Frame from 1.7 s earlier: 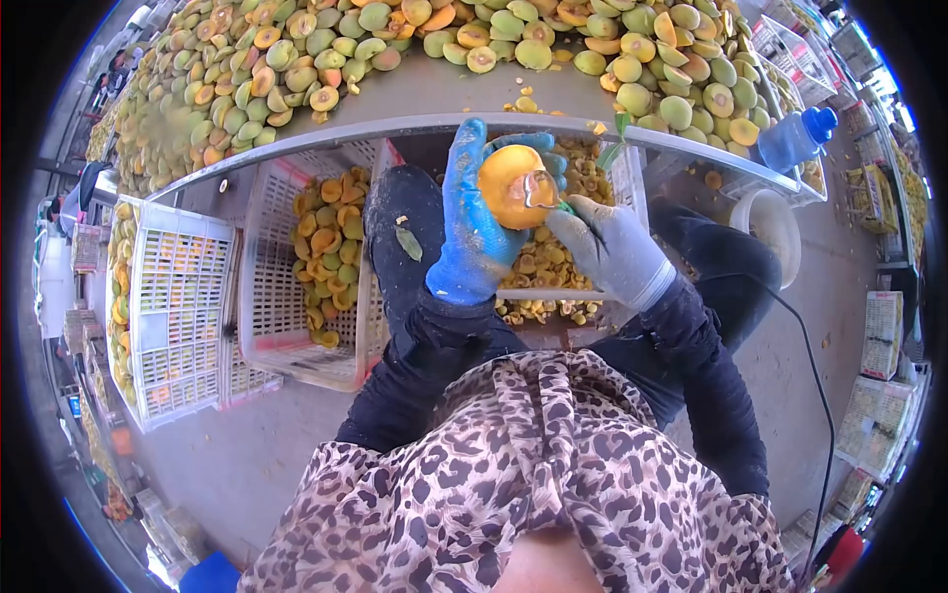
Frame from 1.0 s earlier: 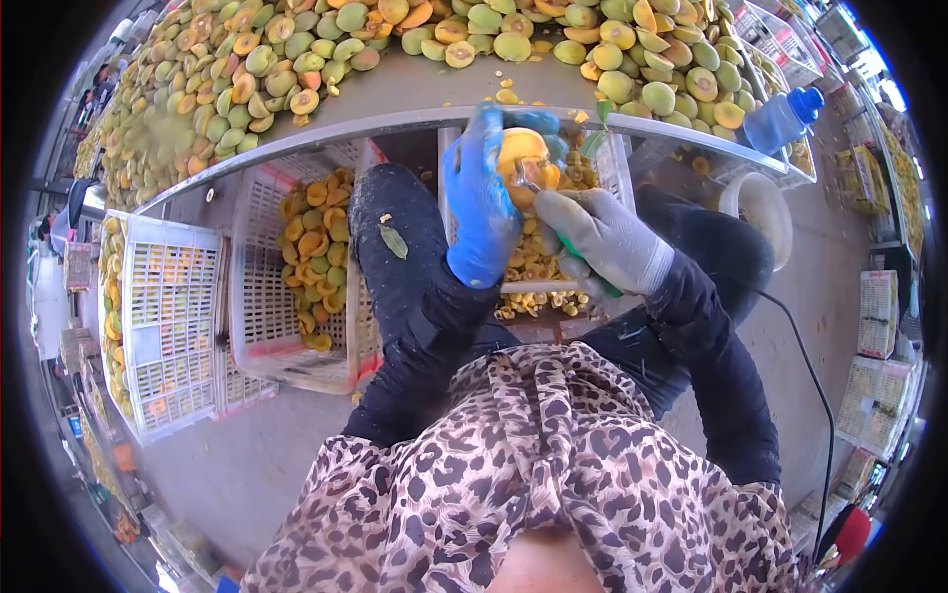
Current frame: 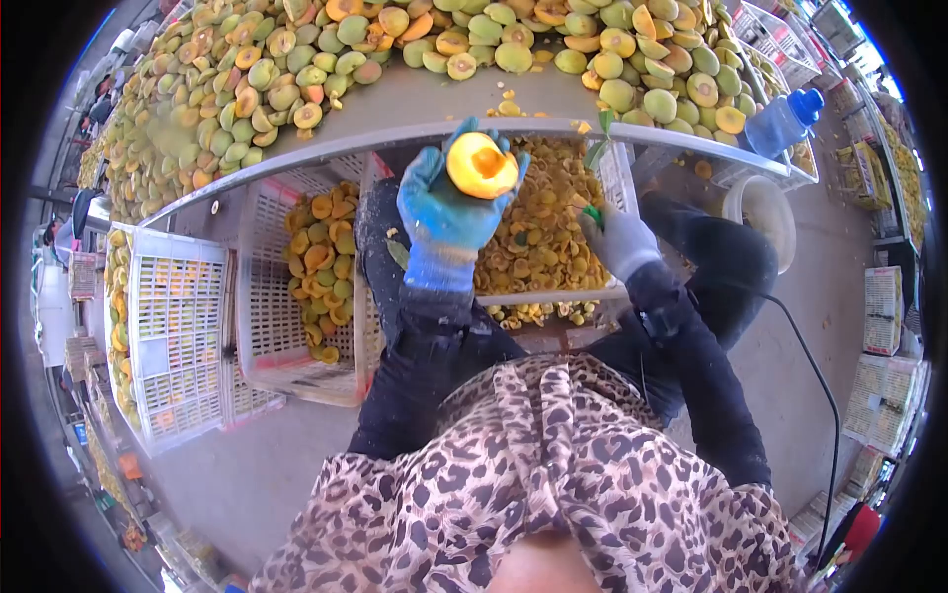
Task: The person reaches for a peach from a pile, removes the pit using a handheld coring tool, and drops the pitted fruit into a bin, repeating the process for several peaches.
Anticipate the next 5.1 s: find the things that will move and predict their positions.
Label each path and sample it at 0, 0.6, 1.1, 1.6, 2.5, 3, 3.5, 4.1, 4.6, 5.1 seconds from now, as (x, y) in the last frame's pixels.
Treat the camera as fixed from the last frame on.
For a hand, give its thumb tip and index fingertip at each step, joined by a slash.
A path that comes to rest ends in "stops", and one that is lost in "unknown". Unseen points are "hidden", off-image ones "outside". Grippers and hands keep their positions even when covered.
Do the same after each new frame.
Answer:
green-handled coring tool: (591, 215) (550, 196) (572, 216) (552, 239) (554, 179) (565, 240) (590, 267) (587, 182) (562, 172) (576, 194)
orange peach half: (481, 165) (514, 218) hidden hidden hidden hidden hidden hidden hidden hidden
yellow-green peach half: hidden hidden hidden hidden (528, 153) (548, 173) (548, 155) (547, 138) (500, 162) hidden
left hand: (427, 150)/(472, 125) (523, 246)/(527, 183) (376, 110)/(362, 97) (444, 68)/(430, 53) (471, 101)/(530, 91) (506, 100)/(566, 151) (540, 132)/(569, 191) (534, 130)/(546, 107) (501, 155)/(503, 141) (359, 162)/(335, 141)
right hand: (583, 205)/(586, 217) (554, 204)/(567, 191) (569, 220)/(579, 223) (548, 246)/(565, 241) (545, 189)/(551, 194) (562, 213)/(558, 257) (567, 215)/(576, 282) (587, 144)/(566, 180) (556, 175)/(578, 181) (568, 193)/(587, 198)

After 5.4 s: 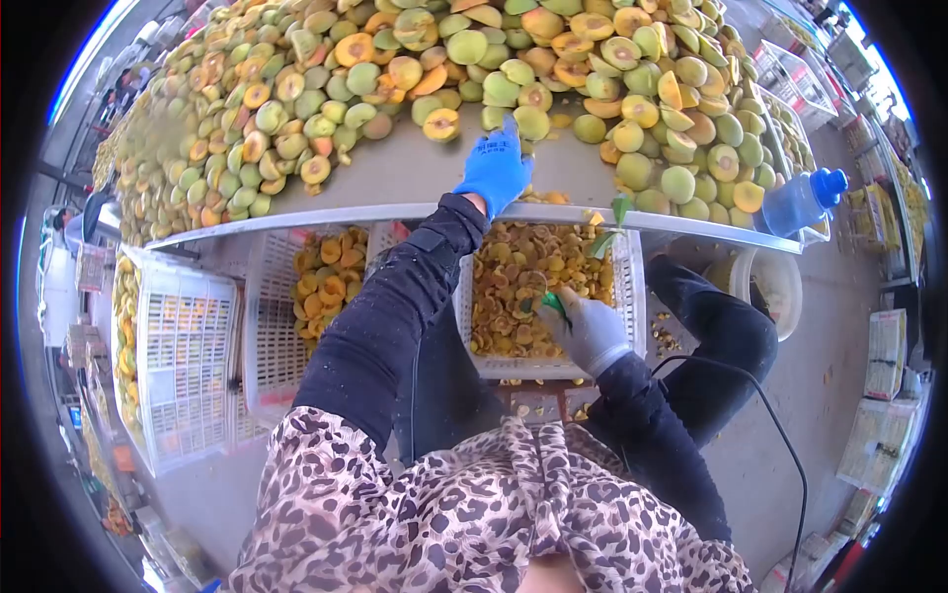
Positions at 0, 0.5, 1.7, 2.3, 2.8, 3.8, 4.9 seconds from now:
green-handled coring tool: (550, 301) (559, 255) (556, 368) (550, 288) (551, 315) (541, 300) (587, 285)
small peach half: (523, 150) (522, 217) (529, 297) (520, 284) (314, 256) hidden hidden
yellow peach half: (441, 125) (441, 125) (441, 125) (441, 125) (441, 125) (511, 289) (496, 273)
left hand: (526, 159)/(506, 119) (487, 195)/(527, 175) (511, 247)/(552, 277) (494, 262)/(501, 261) (414, 128)/(399, 120) (446, 228)/(528, 219) (460, 235)/(482, 225)
right hand: (546, 308)/(564, 306) (556, 269)/(565, 276) (545, 346)/(547, 397) (545, 299)/(569, 300) (548, 319)/(567, 321) (530, 316)/(542, 308) (576, 295)/(600, 300)

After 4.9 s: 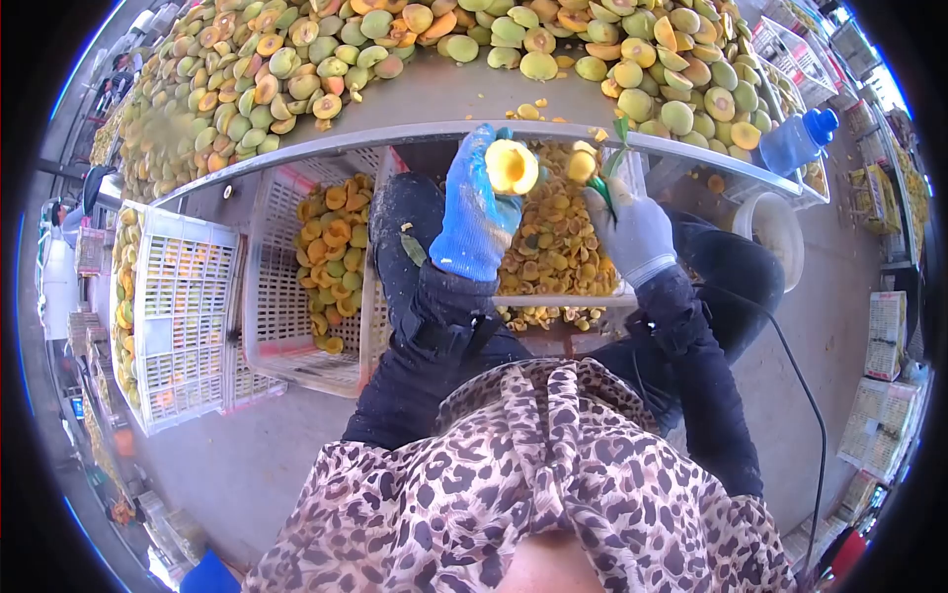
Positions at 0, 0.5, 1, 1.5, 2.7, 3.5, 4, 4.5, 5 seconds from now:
green-handled coring tool: (597, 185) (526, 204) (560, 240) (604, 155) (588, 212) (599, 163) (611, 220) (563, 251) (557, 133)
yellow peach half: (510, 168) (499, 230) hidden hidden hidden hidden hidden hidden hidden
yellow-green peach half: (538, 65) (538, 65) (538, 65) (542, 69) (568, 154) (553, 154) hidden hidden hidden
green peach half: (504, 58) (504, 58) (504, 58) (504, 58) (504, 58) (504, 58) (504, 58) (500, 37) (532, 105)
left hand: (474, 136)/(495, 129) (484, 223)/(479, 189) (546, 74)/(540, 42) (540, 48)/(553, 62) (547, 90)/(590, 135) (525, 122)/(543, 117) (370, 163)/(364, 167) (522, 69)/(486, 23) (497, 68)/(547, 61)
right hand: (587, 192)/(610, 202) (554, 211)/(559, 209) (555, 239)/(570, 248) (598, 161)/(602, 158) (577, 192)/(569, 240) (593, 166)/(613, 170) (603, 218)/(622, 225) (558, 254)/(575, 255) (552, 140)/(553, 151)

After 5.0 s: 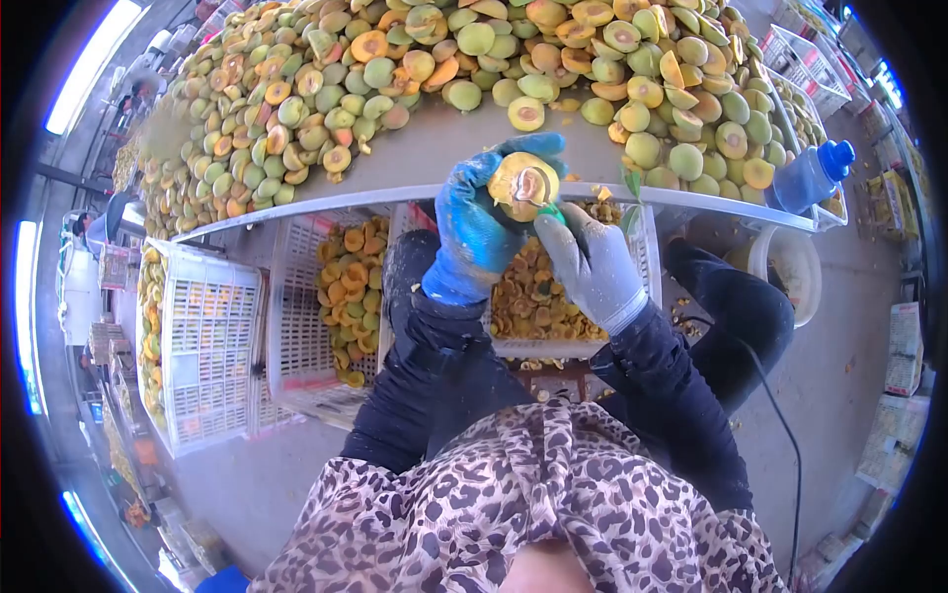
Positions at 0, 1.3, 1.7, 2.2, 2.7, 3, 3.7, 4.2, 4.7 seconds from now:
green-handled coring tool: (550, 212) (607, 243) (564, 251) (556, 289) (576, 270) (589, 221) (567, 286) (583, 316) (591, 327)
green peach half: (523, 185) (518, 227) (530, 267) hidden hidden hidden hidden hidden hidden
yellow-green peach half: (526, 113) (526, 113) (526, 113) (526, 113) (544, 143) (561, 183) (551, 265) (557, 282) (572, 272)
left hand: (483, 152)/(538, 134) (489, 194)/(522, 190) (510, 251)/(520, 234) (438, 133)/(429, 114) (538, 134)/(538, 116) (532, 159)/(546, 151) (518, 224)/(559, 221) (538, 208)/(577, 248) (559, 212)/(591, 246)
right hand: (543, 223)/(548, 228) (594, 252)/(606, 266) (564, 257)/(589, 255) (557, 299)/(573, 298) (573, 271)/(584, 278) (581, 233)/(578, 244) (553, 298)/(562, 298) (565, 305)/(577, 350) (586, 293)/(584, 350)

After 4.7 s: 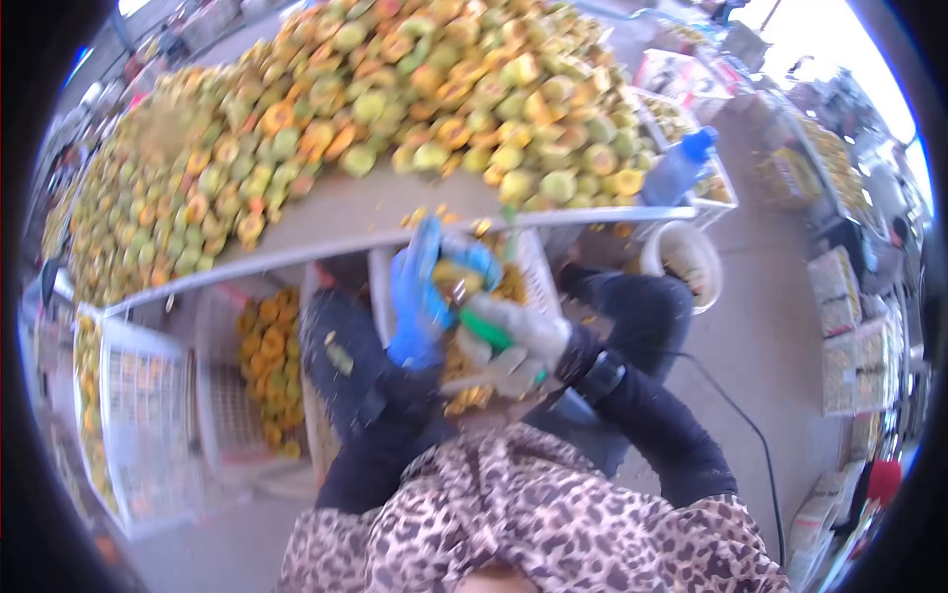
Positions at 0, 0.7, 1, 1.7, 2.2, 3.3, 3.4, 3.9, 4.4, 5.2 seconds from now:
green-handled coring tool: (483, 326) (457, 269) (439, 285) (494, 265) (418, 297) (421, 342) (492, 326) (475, 320) (473, 229) (472, 300)
yellow-green peach half: (456, 282) (431, 276) (416, 297) (396, 318) (379, 301) (383, 312) (283, 307) hidden hidden hidden
yellow-green peach half: hidden (430, 155) (430, 155) (430, 155) (430, 155) (430, 155) (430, 155) (428, 143) (437, 213) (445, 279)
left hand: (438, 234)/(469, 258) (412, 251)/(421, 249) (414, 284)/(409, 271) (367, 290)/(371, 290) (387, 293)/(370, 268) (345, 285)/(347, 268) (266, 281)/(266, 276) (455, 164)/(447, 133) (413, 181)/(435, 183) (411, 221)/(456, 245)
right hand: (472, 297)/(481, 348) (469, 279)/(476, 274) (457, 289)/(460, 284) (486, 276)/(501, 273) (415, 310)/(436, 304) (435, 357)/(450, 353) (490, 334)/(505, 331) (474, 329)/(488, 325) (472, 238)/(469, 248) (472, 303)/(464, 314)

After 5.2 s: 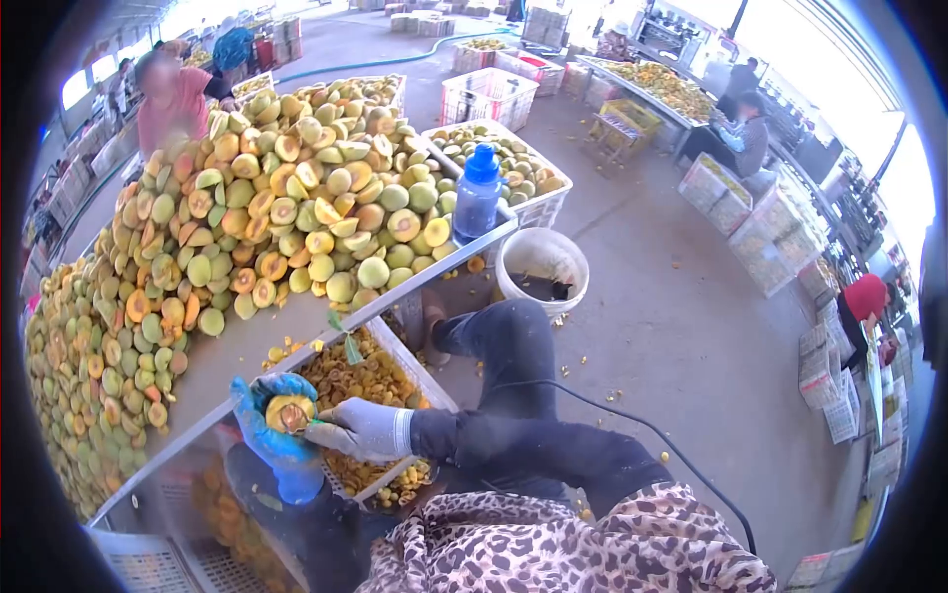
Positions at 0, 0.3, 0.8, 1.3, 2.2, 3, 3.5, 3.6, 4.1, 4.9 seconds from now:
green-handled coring tool: (314, 424) (321, 429) (340, 426) (323, 398) (362, 424) (301, 393) (305, 423) (308, 428) (309, 404) (304, 439)
yellow-green peach half: (290, 414) (295, 415) (298, 387) (309, 417) hidden hidden hidden hidden hidden hidden
yellow peach half: (244, 305) (244, 305) (244, 305) (244, 305) (248, 304) (262, 397) (269, 428) (274, 434) (280, 426) (271, 431)
left hand: (235, 385)/(276, 388) (239, 387)/(285, 393) (259, 371)/(277, 365) (281, 415)/(280, 400) (262, 307)/(238, 293) (233, 394)/(259, 364) (260, 414)/(267, 388) (277, 423)/(255, 389) (260, 406)/(287, 397) (241, 422)/(257, 404)
right hand: (308, 429)/(319, 435) (336, 456)/(330, 441) (328, 393)/(351, 445) (328, 401)/(340, 392) (361, 433)/(375, 424) (299, 406)/(309, 412) (298, 437)/(315, 424) (304, 441)/(322, 426) (295, 428)/(307, 429) (302, 451)/(310, 435)

